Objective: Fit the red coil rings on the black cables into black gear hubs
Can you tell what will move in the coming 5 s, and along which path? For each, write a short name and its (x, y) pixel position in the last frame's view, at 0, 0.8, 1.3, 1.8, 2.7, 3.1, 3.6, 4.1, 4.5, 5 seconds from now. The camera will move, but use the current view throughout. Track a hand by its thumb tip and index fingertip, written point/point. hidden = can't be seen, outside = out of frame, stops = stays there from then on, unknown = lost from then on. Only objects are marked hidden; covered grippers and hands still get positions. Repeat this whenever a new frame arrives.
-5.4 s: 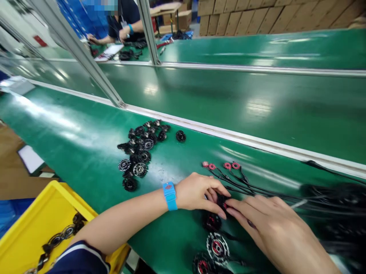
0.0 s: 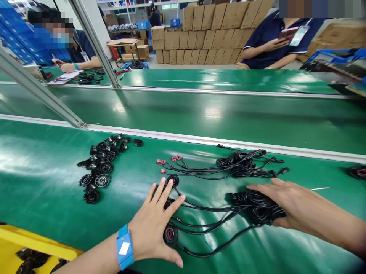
bunch of black cables with gear hubs: (223, 215) outside outside (333, 192) stops
black cable with red coil ring: (214, 178) (214, 178) (214, 178) (216, 179) (217, 203) (209, 210) (209, 210) (209, 210) (195, 207) (170, 189)
black cable with red coil ring: (212, 171) (212, 171) (212, 171) (212, 171) (212, 171) (218, 179) (224, 181) (210, 195) (215, 196) (215, 196)
thin metal pick with black handle: (315, 190) hidden hidden hidden (318, 204) (318, 203) (318, 202) (270, 204) (194, 197) (179, 208)
left hand: (182, 268)/(184, 196) (299, 265)/(332, 235) (265, 263)/(288, 243) (168, 178)/(167, 173) (163, 192)/(162, 189) (170, 161)/(176, 159) (171, 161)/(175, 162) (162, 201)/(163, 197) (154, 226)/(154, 204) (158, 218)/(158, 208)

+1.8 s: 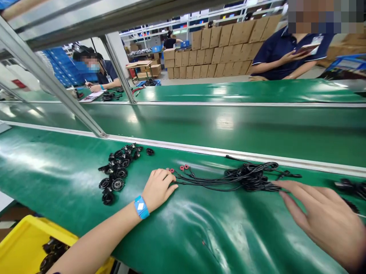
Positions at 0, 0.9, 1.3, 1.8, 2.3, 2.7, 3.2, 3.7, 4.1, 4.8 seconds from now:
black cable with red coil ring: (223, 190) (221, 211) (211, 214) (211, 214) (211, 214) (199, 211) (176, 191) (177, 188) stops
black cable with red coil ring: (223, 182) (223, 182) (227, 191) (233, 193) (219, 206) (223, 208) stops
thin metal pick with black handle: hidden (338, 223) (340, 223) (341, 223) (279, 218) (202, 206) (185, 213) (189, 214) (187, 215) (185, 217)
left hand: (177, 186)/(175, 181) (171, 199)/(171, 196) (179, 170)/(185, 168) (180, 169)/(183, 171) (170, 208)/(172, 204) (162, 231)/(162, 210) (165, 222)/(166, 213) (166, 221)/(165, 213) (163, 218)/(164, 218) (168, 226)/(164, 214)

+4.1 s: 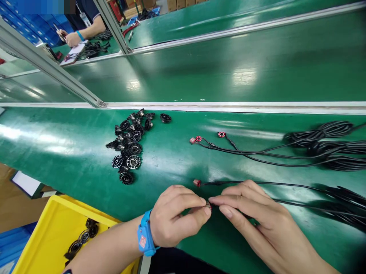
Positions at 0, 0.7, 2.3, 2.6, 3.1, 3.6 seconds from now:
black cable with red coil ring: (297, 203) (303, 207) (316, 207) outside (298, 230) (284, 231)
black gear hub: (126, 177) (126, 177) (119, 181) (144, 183) (191, 201) (200, 211)
thin metal pick with black handle: (254, 213) (255, 217) (287, 210) (301, 230) (256, 221) (259, 194)
left hand: (206, 209)/(211, 212) (219, 223)/(211, 207) (139, 187)/(132, 171) (150, 196)/(154, 184) (192, 204)/(205, 192) (209, 225)/(204, 204)
right hand: (224, 208)/(208, 197) (228, 214)/(224, 215) (266, 198)/(261, 200) (302, 188)/(304, 207) (233, 209)/(228, 208) (212, 209)/(207, 205)

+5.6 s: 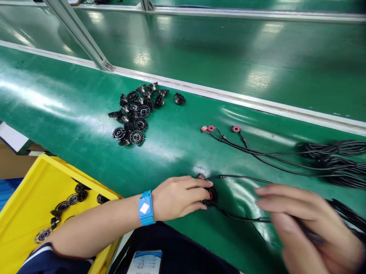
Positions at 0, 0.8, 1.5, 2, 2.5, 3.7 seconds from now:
black cable with red coil ring: (263, 220) (239, 214) (235, 209) stops
black cable with red coil ring: (263, 181) (263, 181) (263, 181) (300, 184) (312, 188) (325, 196)
thin metal pick with black handle: (306, 231) hidden hidden (273, 213) (270, 213) hidden
left hand: (210, 209)/(211, 199) (202, 203)/(209, 202) (209, 197)/(210, 176) (215, 180)/(218, 175) (222, 193)/(224, 191) (177, 102)/(178, 100)

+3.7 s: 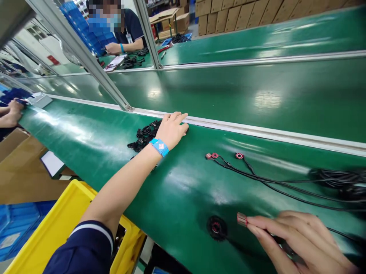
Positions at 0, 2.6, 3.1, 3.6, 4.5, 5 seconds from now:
black cable with red coil ring: (335, 231) (327, 228) (319, 227) (310, 223) (318, 224) (318, 224)
black cable with red coil ring: (297, 199) (297, 199) (297, 199) (297, 199) (324, 199) (303, 198)
black cable with red coil ring: (297, 190) (297, 190) (297, 190) (297, 190) (326, 180) (324, 180)
black gear hub: (184, 131) (224, 207) (226, 207) (220, 206) (220, 214) (220, 214)
left hand: (183, 133)/(184, 131) (226, 217)/(227, 208) (226, 216)/(223, 201) (231, 226)/(224, 192) (234, 145)/(232, 145) (215, 169)/(214, 165)

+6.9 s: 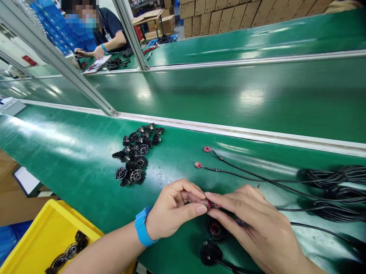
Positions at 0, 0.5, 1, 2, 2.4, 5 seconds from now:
black cable with red coil ring: (292, 210) (296, 199) (300, 191) (283, 210) (289, 209) (263, 210)
black gear hub: (137, 177) (137, 177) (148, 180) (202, 199) (204, 197) (207, 202)
thin metal pick with black handle: (242, 221) (254, 209) (265, 197) (259, 192) (271, 193) hidden
left hand: (207, 209)/(204, 200) (202, 206)/(199, 191) (146, 185)/(149, 177) (209, 216)/(210, 188) (208, 211)/(215, 186) (216, 225)/(209, 196)

